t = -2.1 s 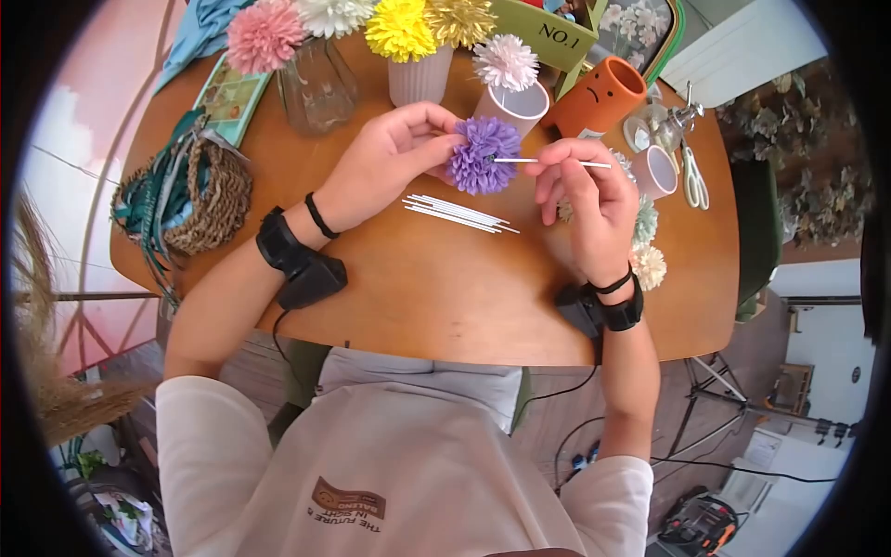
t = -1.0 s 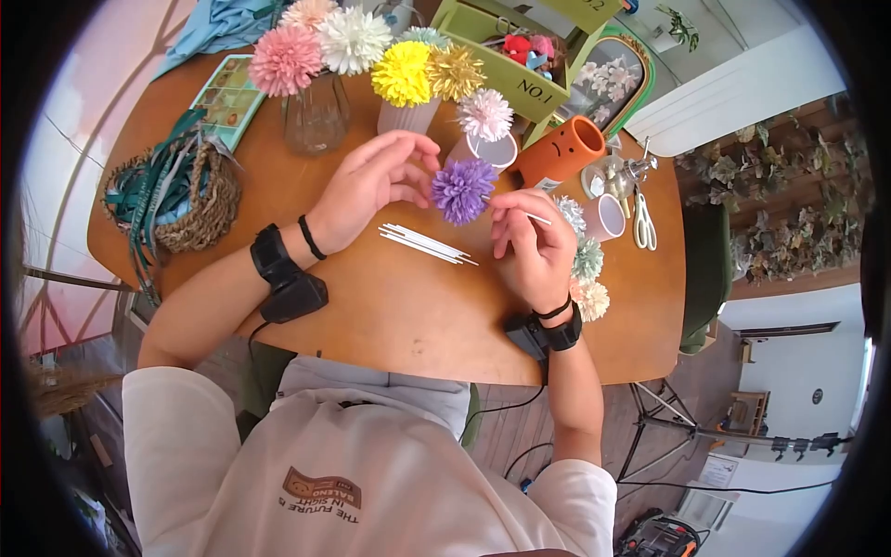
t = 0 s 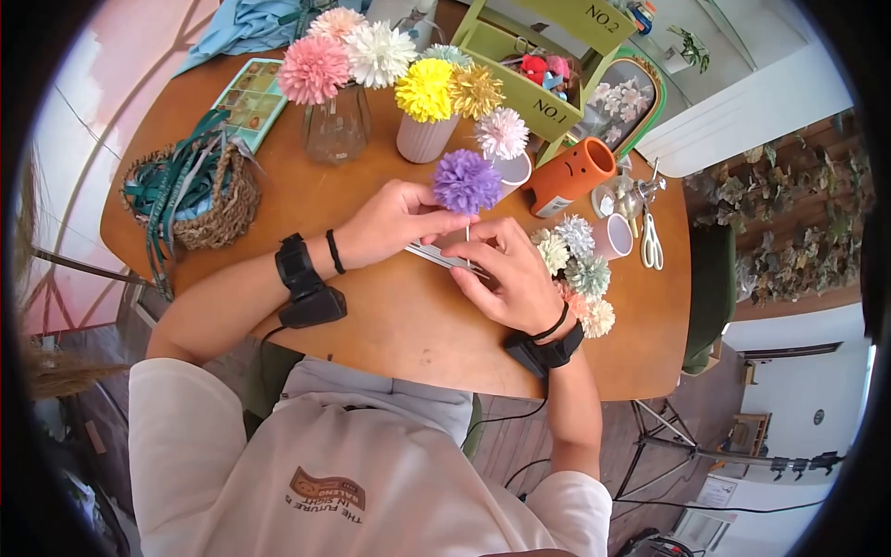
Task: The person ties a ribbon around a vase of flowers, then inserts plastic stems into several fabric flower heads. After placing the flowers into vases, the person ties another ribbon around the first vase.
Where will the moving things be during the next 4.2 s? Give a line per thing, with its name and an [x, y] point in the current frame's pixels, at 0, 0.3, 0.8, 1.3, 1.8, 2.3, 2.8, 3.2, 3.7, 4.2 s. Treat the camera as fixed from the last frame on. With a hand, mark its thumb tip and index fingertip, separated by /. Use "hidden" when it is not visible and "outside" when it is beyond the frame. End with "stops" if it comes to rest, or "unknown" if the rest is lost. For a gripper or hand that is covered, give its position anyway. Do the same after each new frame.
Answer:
purple fabric flower: [466, 182] [464, 179] [491, 210] [540, 198] [572, 139] [537, 158] stops
white plastic stem: [468, 237] [458, 231] [468, 226] [478, 221] [523, 164] hidden hidden hidden hidden hidden
left hand: [460, 220]/[470, 220] [458, 216]/[464, 222] [456, 231]/[461, 229] [454, 195]/[462, 215] [453, 194]/[462, 209] [451, 191]/[457, 208] [443, 170]/[450, 186] [445, 175]/[451, 190] [449, 187]/[453, 201] [453, 195]/[460, 203]
right hand: [461, 271]/[457, 255] [477, 251]/[489, 228] [487, 240]/[511, 195] [531, 218]/[549, 187] [569, 148]/[588, 133] [542, 146]/[565, 148] [499, 250]/[500, 248] [498, 267]/[496, 270] [494, 279]/[497, 278] [511, 275]/[517, 269]

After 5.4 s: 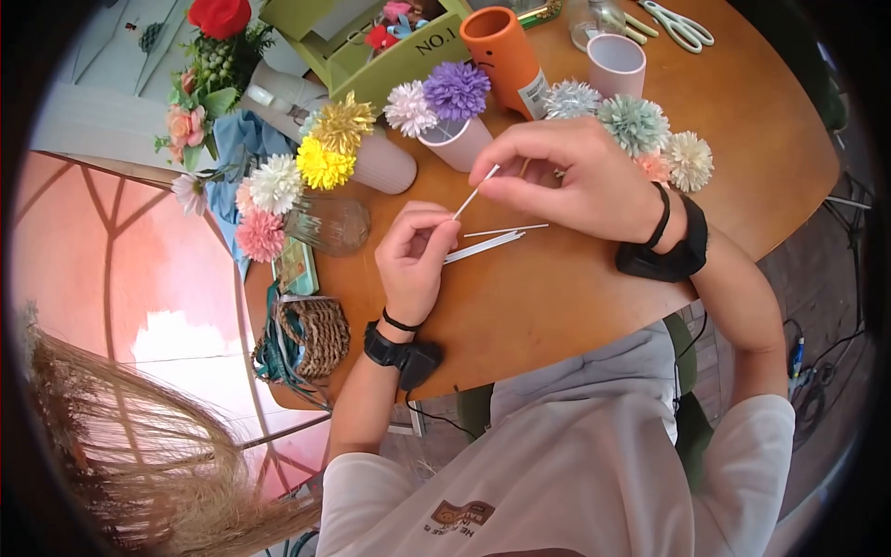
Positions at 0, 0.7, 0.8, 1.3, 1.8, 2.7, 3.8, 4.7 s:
cream-green fabric flower: [567, 143] [567, 143] [567, 143] [567, 143] [485, 188] [466, 191] [465, 183] [455, 175]
white plastic stem: [475, 194] [591, 46] [587, 62] [530, 158] [508, 177] [471, 210] [489, 192] [470, 247]
left hand: [449, 223]/[452, 220] [438, 218]/[452, 212] [441, 219]/[454, 215] [459, 227]/[459, 208] [470, 233]/[447, 176] [424, 204]/[450, 190] [426, 221]/[431, 177] [452, 229]/[467, 210]
right hand: [496, 190]/[488, 177] [583, 62]/[585, 67] [575, 83]/[583, 84] [538, 156]/[531, 164] [512, 196]/[499, 194] [499, 214]/[472, 214] [506, 197]/[474, 197] [501, 259]/[465, 249]

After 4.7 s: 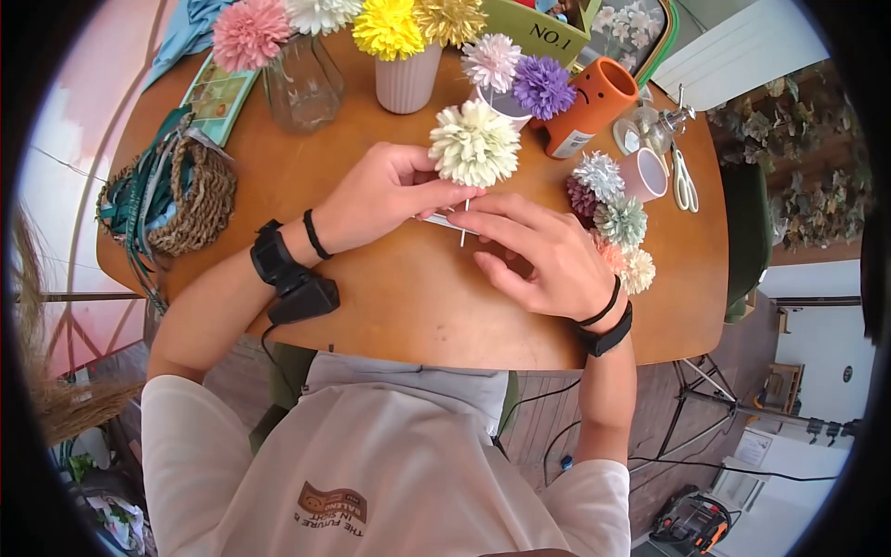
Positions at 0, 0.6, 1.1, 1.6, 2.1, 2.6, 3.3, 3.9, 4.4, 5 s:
cream-green fabric flower: [473, 143] [504, 174] [519, 180] [618, 105] [549, 48] [509, 97] stops
white plastic stem: [465, 220] [440, 227] [450, 212] [527, 109] [459, 94] hidden hidden hidden hidden hidden
left hand: [463, 192]/[478, 185] [467, 209]/[469, 209] [463, 189]/[468, 196] [424, 120]/[443, 124] [421, 116]/[441, 128] [423, 122]/[442, 136] [429, 127]/[447, 139] [437, 132]/[452, 141] [442, 136]/[452, 146] [445, 141]/[457, 151]
right hand: [488, 251]/[468, 221] [523, 207]/[548, 135] [526, 200]/[533, 160] [616, 131]/[634, 99] [554, 72]/[552, 32] [512, 128]/[504, 83] [472, 226]/[479, 213] [484, 219]/[494, 216] [608, 235]/[615, 227] [631, 216]/[630, 210]

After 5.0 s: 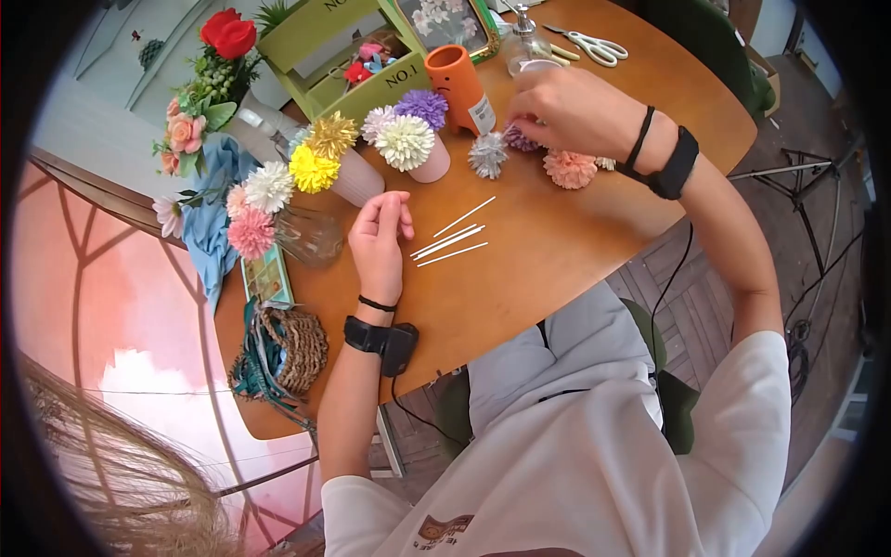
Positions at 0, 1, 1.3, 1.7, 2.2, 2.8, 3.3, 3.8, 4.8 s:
silver fabric flower: [487, 155] [483, 164] [455, 190] [452, 211] [411, 197] [405, 195] [407, 198] [412, 200] [433, 151]
white plastic stem: hidden hidden [453, 163] [449, 177] [440, 147] [431, 182] [435, 185] [442, 189] [442, 207]
left hand: [392, 198]/[407, 196] [405, 201]/[419, 201] [426, 213]/[409, 176] [444, 226]/[421, 179] [395, 211]/[404, 189] [388, 205]/[402, 186] [393, 204]/[401, 185] [402, 204]/[406, 188] [431, 217]/[441, 202]
right hand: [531, 122]/[530, 118] [503, 155]/[502, 149] [459, 175]/[466, 169] [446, 194]/[448, 188] [455, 150]/[446, 167] [449, 183]/[441, 185] [456, 184]/[449, 181] [461, 189]/[455, 195] [437, 175]/[436, 185]

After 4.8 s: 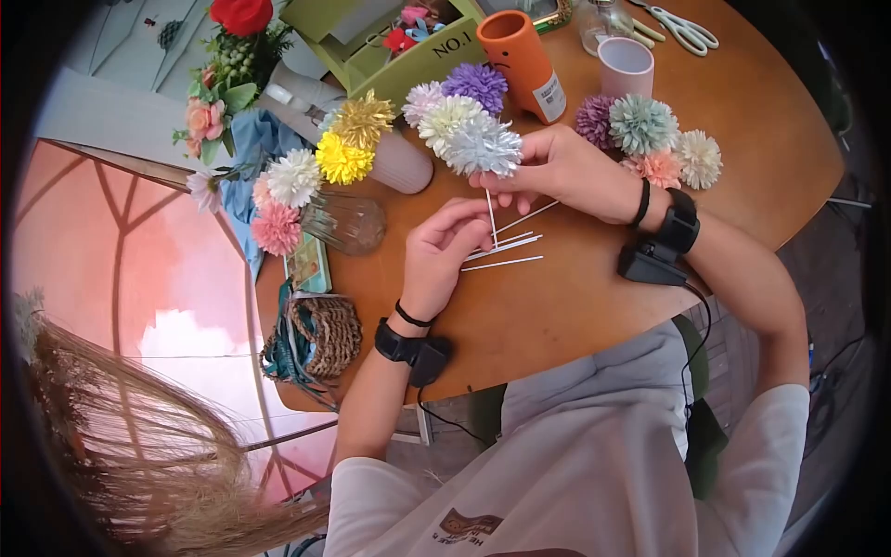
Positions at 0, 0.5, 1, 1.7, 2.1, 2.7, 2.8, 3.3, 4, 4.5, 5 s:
silver fabric flower: [484, 146] [467, 150] [460, 146] [480, 148] [458, 108] [437, 5] [433, 14] [376, 94] [444, 16] [454, 11] [452, 18]
white plastic stem: [491, 216] [486, 214] [480, 211] [492, 196] [485, 171] hidden hidden hidden hidden hidden hidden
left hand: [479, 224]/[492, 205] [492, 236]/[497, 236] [489, 234]/[485, 233] [495, 236]/[497, 238] [477, 225]/[491, 231] [454, 214]/[474, 232] [452, 215]/[474, 229] [433, 205]/[463, 220] stops
right hand: [487, 181]/[487, 189] [481, 198]/[482, 200] [484, 206]/[477, 205] [493, 122]/[480, 101] [484, 64]/[483, 55] outside outside [425, 128]/[412, 118] [483, 21]/[464, 7] outside outside

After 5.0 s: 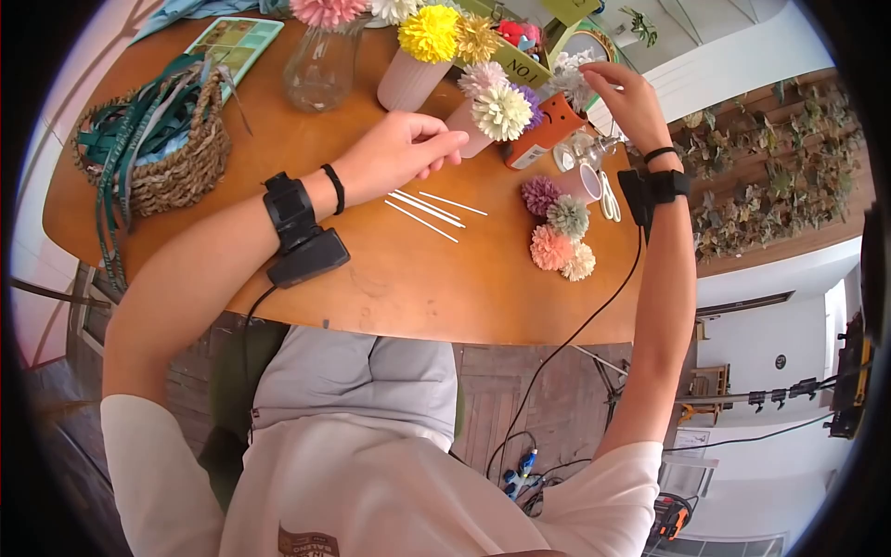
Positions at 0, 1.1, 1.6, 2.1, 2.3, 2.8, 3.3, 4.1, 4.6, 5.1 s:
silver fabric flower: [572, 77] [590, 85] [590, 85] [590, 85] [590, 85] hidden hidden hidden hidden hidden
mauve fabric flower: [540, 195] [540, 195] [540, 195] [507, 196] [483, 187] [468, 161] [452, 125] [457, 148] [461, 151] [463, 153]
white plastic stem: [452, 203] [462, 202] [549, 172] [546, 165] [531, 156] [525, 130] [499, 168] [547, 133] [522, 147] [518, 150]
left hand: [468, 139]/[452, 168] [465, 133]/[450, 160] [465, 137]/[453, 163] [477, 192]/[493, 151] [485, 202]/[498, 163] [471, 141]/[488, 149] [458, 109]/[475, 118] [475, 131]/[478, 129] [480, 135]/[480, 137] [482, 138]/[481, 138]
right hand: [597, 74]/[594, 66] [488, 210]/[492, 207] [559, 183]/[569, 189] [530, 185]/[528, 178] [513, 165]/[504, 164] [544, 147]/[521, 145] [521, 174]/[519, 172] [563, 162]/[550, 155] [566, 154]/[548, 148] [573, 156]/[554, 152]

